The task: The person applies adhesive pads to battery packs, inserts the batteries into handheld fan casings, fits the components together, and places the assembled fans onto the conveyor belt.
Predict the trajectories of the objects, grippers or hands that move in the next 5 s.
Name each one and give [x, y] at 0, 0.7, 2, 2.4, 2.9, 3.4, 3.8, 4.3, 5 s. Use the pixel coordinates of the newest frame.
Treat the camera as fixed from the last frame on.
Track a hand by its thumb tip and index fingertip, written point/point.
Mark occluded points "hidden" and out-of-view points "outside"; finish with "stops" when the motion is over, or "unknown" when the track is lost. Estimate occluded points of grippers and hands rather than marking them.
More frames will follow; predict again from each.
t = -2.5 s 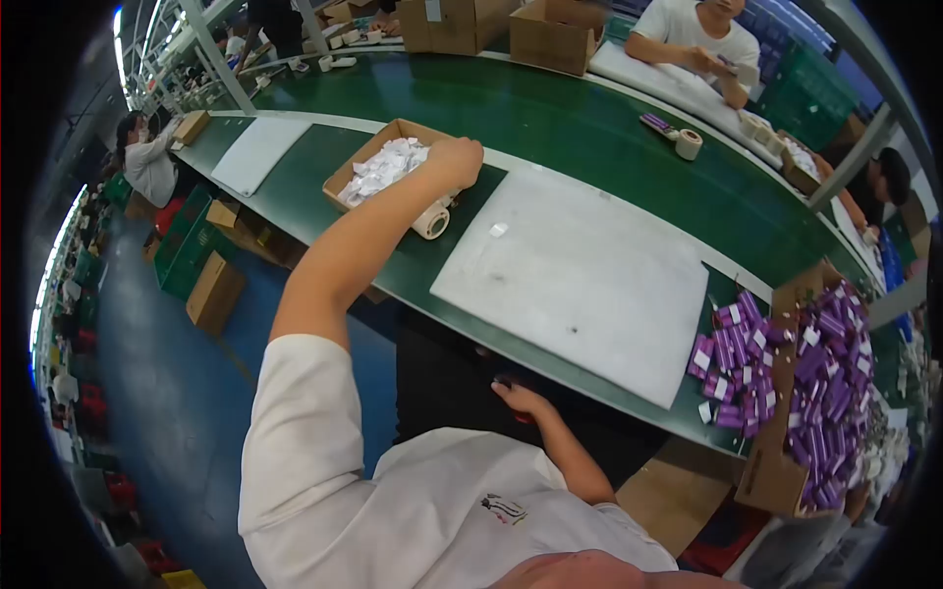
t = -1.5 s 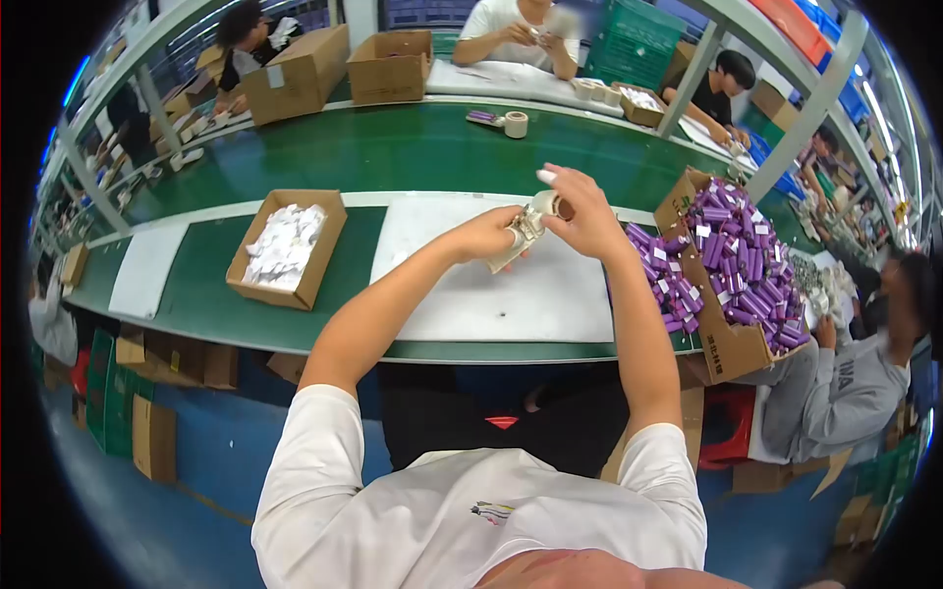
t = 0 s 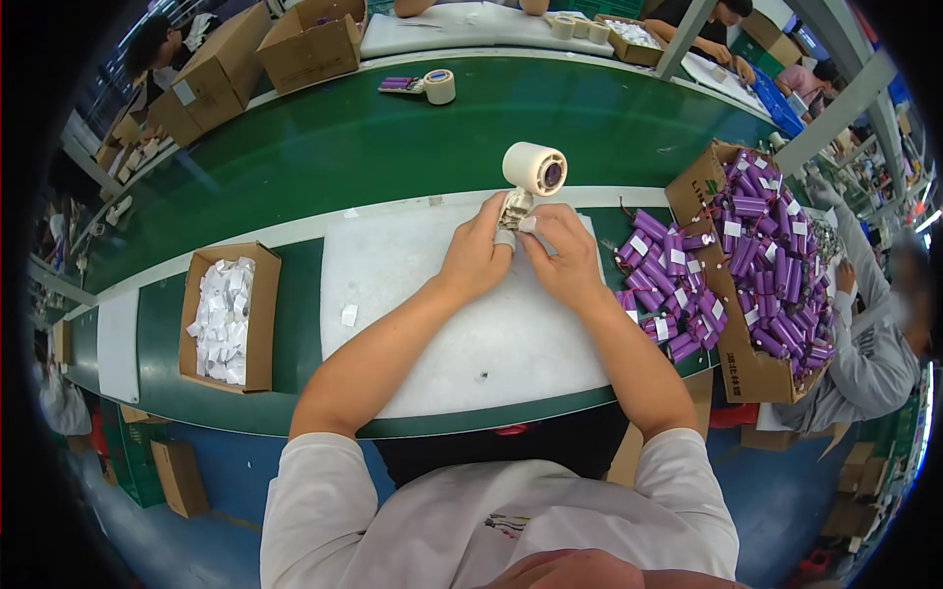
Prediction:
cream handheld fan casing: [525, 188] [528, 192] [482, 181] [467, 175] [489, 166] [521, 180] [523, 182] [534, 192] [499, 165]
purple battery pack: hidden hidden hidden [571, 259] [561, 275] [547, 262] [547, 264] [550, 266] [520, 229]
white adhesive backing paper: hidden hidden hidden [557, 328] [548, 328] [557, 292] [567, 281] [580, 286] [516, 257]
left hand: [503, 236]/[507, 193] [512, 227]/[516, 202] [485, 193]/[494, 171] [471, 187]/[478, 163] [498, 180]/[501, 160] [531, 195]/[544, 190] [534, 201]/[545, 193] [532, 218]/[546, 200] [503, 176]/[509, 160]
right hand: [527, 234]/[530, 223] [530, 222]/[542, 212] [617, 203]/[627, 196] [579, 216]/[576, 213] [558, 235]/[559, 225] [545, 215]/[546, 214] [547, 212]/[548, 213] [553, 217]/[548, 220] [523, 249]/[541, 234]

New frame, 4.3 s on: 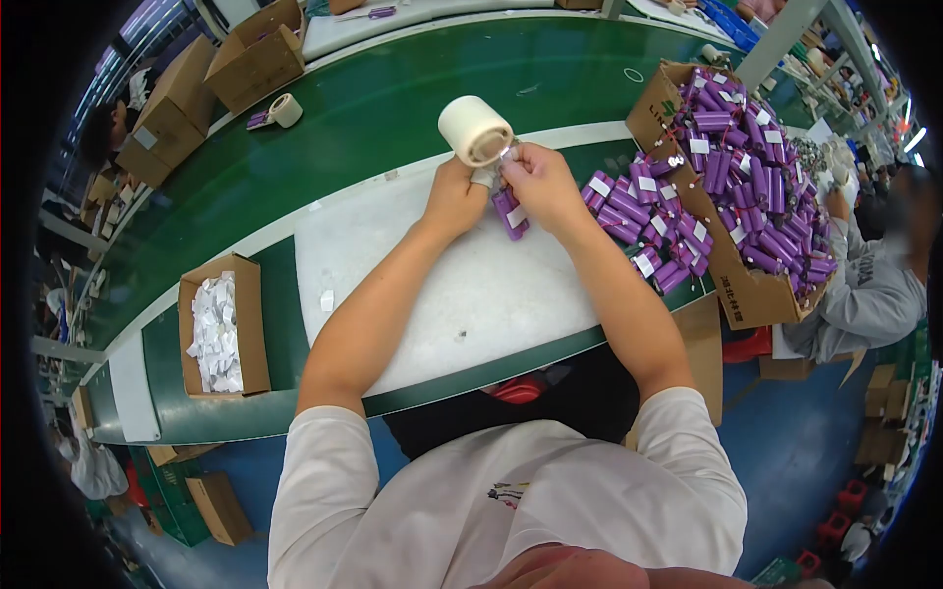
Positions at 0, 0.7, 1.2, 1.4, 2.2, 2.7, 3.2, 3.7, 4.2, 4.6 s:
cream handheld fan casing: [479, 144] [443, 125] [458, 125] [456, 127] [450, 123] [424, 117] [459, 127] [466, 141] [482, 146] [460, 120]
purple battery pack: [510, 214] [473, 183] [479, 189] [480, 189] [486, 187] [470, 178] [487, 193] [492, 185] [495, 184] [494, 149]
white adhesive backing paper: [516, 216] [462, 193] [461, 199] [463, 200] [482, 189] [584, 116] stops
left hand: [481, 170]/[493, 149] [444, 135]/[449, 120] [458, 140]/[465, 127] [455, 138]/[462, 125] [452, 134]/[458, 118] [431, 126]/[435, 116] [460, 150]/[467, 130] [461, 172]/[478, 146] [473, 174]/[479, 157] [468, 146]/[468, 123]
right hand: [502, 165]/[499, 169] [478, 201]/[495, 184] [483, 193]/[492, 187] [482, 195]/[494, 190] [495, 183]/[498, 181] [573, 137]/[584, 140] [489, 193]/[492, 168] [489, 173]/[487, 149] [489, 193]/[493, 167] [497, 174]/[493, 151]

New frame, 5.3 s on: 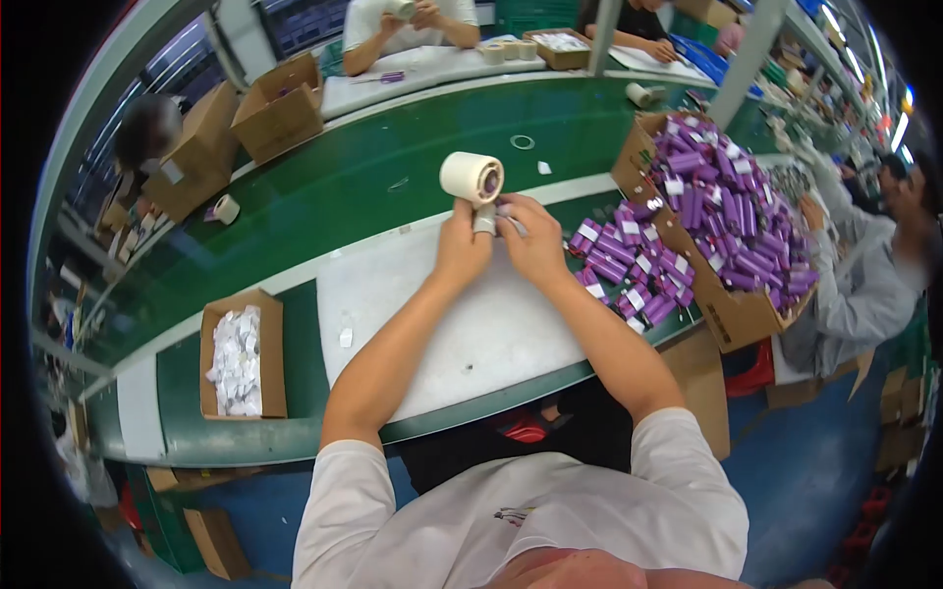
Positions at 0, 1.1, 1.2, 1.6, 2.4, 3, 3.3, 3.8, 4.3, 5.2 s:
cream handheld fan casing: [479, 188] [307, 199] stops
purple battery pack: [502, 209] [403, 178] stops
small pile of purple battery packs: [631, 265] [631, 265] [631, 265] [631, 265] [631, 265] [630, 263] [632, 265] [614, 238] [603, 242] [603, 242]
white paper scrap: hidden [634, 325] [634, 325] [634, 325] [634, 325] [634, 325] [634, 325] [634, 325] [633, 324] [685, 372]
left hand: [484, 209]/[482, 192] [724, 582]/[764, 569] outside outside [624, 143]/[619, 138] [625, 197]/[618, 185] [644, 223]/[649, 202] [582, 215]/[592, 175] [552, 237]/[561, 207] [522, 203]/[527, 179]
right hand: [499, 220]/[502, 210] [598, 380]/[597, 380] [572, 391]/[575, 387] [621, 410]/[617, 404] [746, 354]/[752, 345] [706, 346]/[732, 341] [636, 314]/[677, 277] [642, 277]/[665, 248] [631, 335]/[639, 318] [678, 378]/[679, 373]

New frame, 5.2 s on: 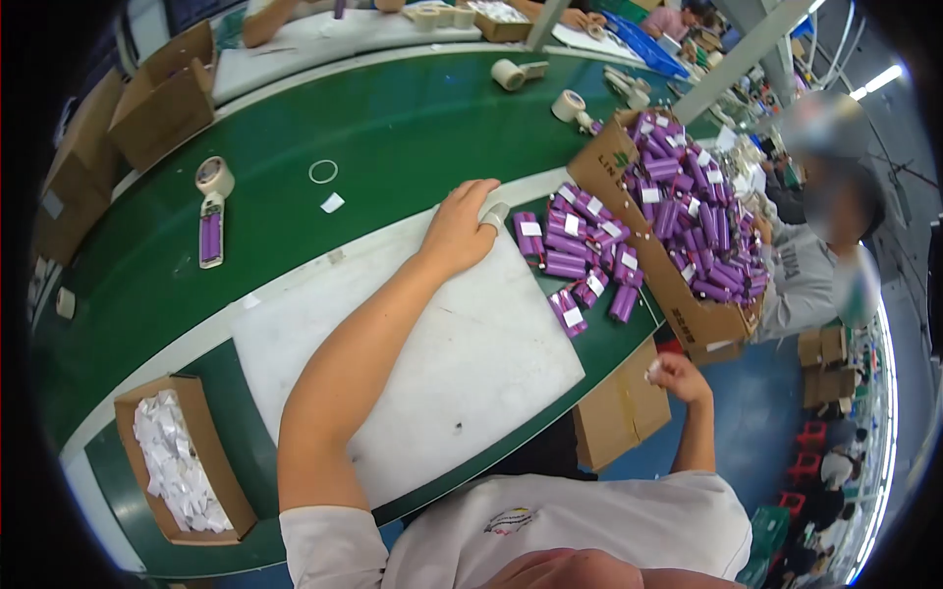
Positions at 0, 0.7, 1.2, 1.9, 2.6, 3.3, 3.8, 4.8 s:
cream handheld fan casing: [576, 113] [576, 113] [566, 115] [539, 136] [487, 155] [443, 175] [450, 184] [452, 182]
purple battery pack: [597, 128] hidden hidden hidden [455, 204] [442, 229] [446, 238] [454, 230]
left hand: [493, 216]/[497, 185] [460, 194]/[463, 196] [408, 171]/[419, 169] [418, 194]/[426, 185] [412, 174]/[453, 198] [410, 181]/[459, 205] [443, 198]/[462, 210] [445, 198]/[466, 203]
right hand: [648, 379]/[648, 374] [557, 176]/[553, 165] [534, 106]/[533, 94] [532, 134]/[523, 121] [534, 125]/[520, 111] [438, 265]/[453, 215] [445, 273]/[459, 220] [454, 271]/[464, 215]

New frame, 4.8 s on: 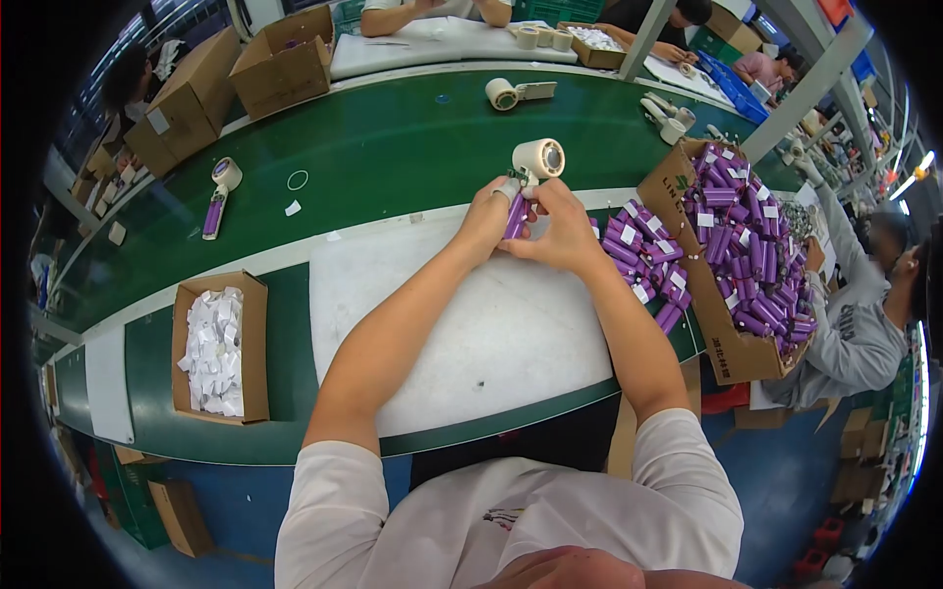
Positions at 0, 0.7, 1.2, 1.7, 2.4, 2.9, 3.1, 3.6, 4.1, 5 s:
cream handheld fan casing: [528, 180] [496, 168] [520, 229] [539, 177] [544, 172] [544, 173] [546, 178] [466, 153] [494, 175] [516, 192]
purple battery pack: [517, 215] [510, 267] [514, 329] [514, 329] [514, 329] [514, 329] [514, 329] [514, 329] [512, 266] [517, 261]
left hand: [512, 184]/[530, 192] [466, 150]/[502, 167] [520, 224]/[540, 212] [513, 217]/[529, 177] [522, 214]/[538, 174] [528, 209]/[540, 176] [531, 206]/[545, 179] [467, 150]/[473, 146] [497, 189]/[503, 177] [524, 214]/[531, 203]
right hand: [508, 245]/[526, 200] [517, 296]/[514, 247] [534, 198]/[522, 184] [535, 215]/[533, 205] [545, 207]/[550, 192] [546, 204]/[553, 192] [545, 202]/[560, 188] [504, 300]/[507, 284] [525, 224]/[522, 233] [539, 218]/[540, 223]

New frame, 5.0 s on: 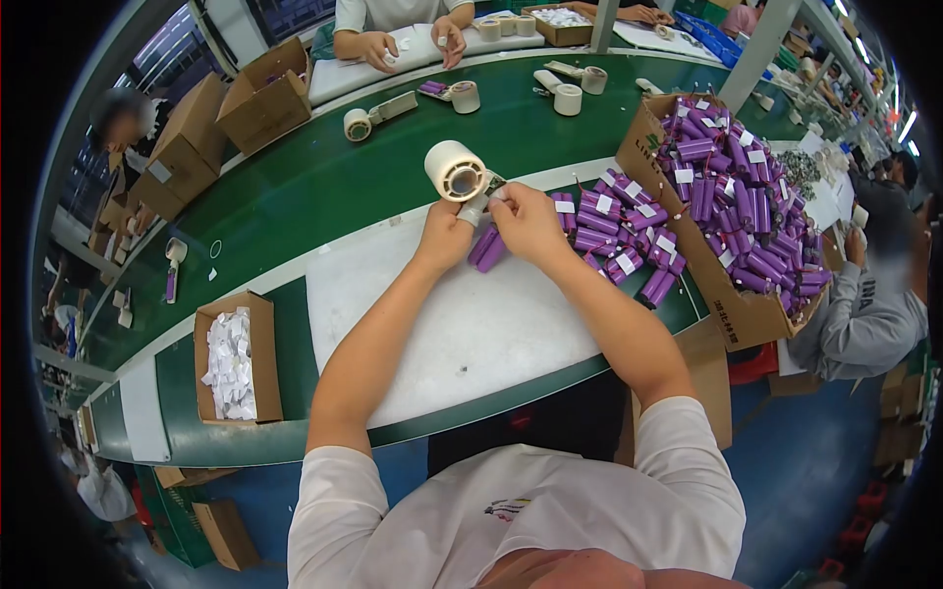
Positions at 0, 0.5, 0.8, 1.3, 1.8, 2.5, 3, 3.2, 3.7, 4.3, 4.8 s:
cream handheld fan casing: [469, 181] [476, 182] [461, 173] [435, 161] [453, 177] [454, 176] [444, 162] [443, 160] [443, 170] [405, 171] [378, 169]
purple battery pack: [488, 247] [496, 246] [488, 241] [480, 216] [482, 209] [486, 205] [479, 182] [480, 180] [477, 191] [413, 185] [406, 171]
left hand: [478, 201]/[487, 189] [475, 209]/[485, 198] [466, 195]/[475, 181] [445, 179]/[450, 164] [448, 204]/[460, 184] [456, 200]/[460, 180] [454, 175]/[462, 164] [456, 172]/[464, 162] [460, 179]/[467, 172] [402, 173]/[413, 168] [434, 187]/[439, 176]
right hand: [493, 203]/[497, 207] [492, 202]/[491, 210] [490, 202]/[486, 205] [476, 219]/[480, 197] [480, 205]/[485, 185] [480, 217]/[481, 188] [491, 203]/[484, 184] [494, 202]/[487, 184] [482, 201]/[486, 187] [473, 257]/[472, 233] [569, 235]/[572, 215]

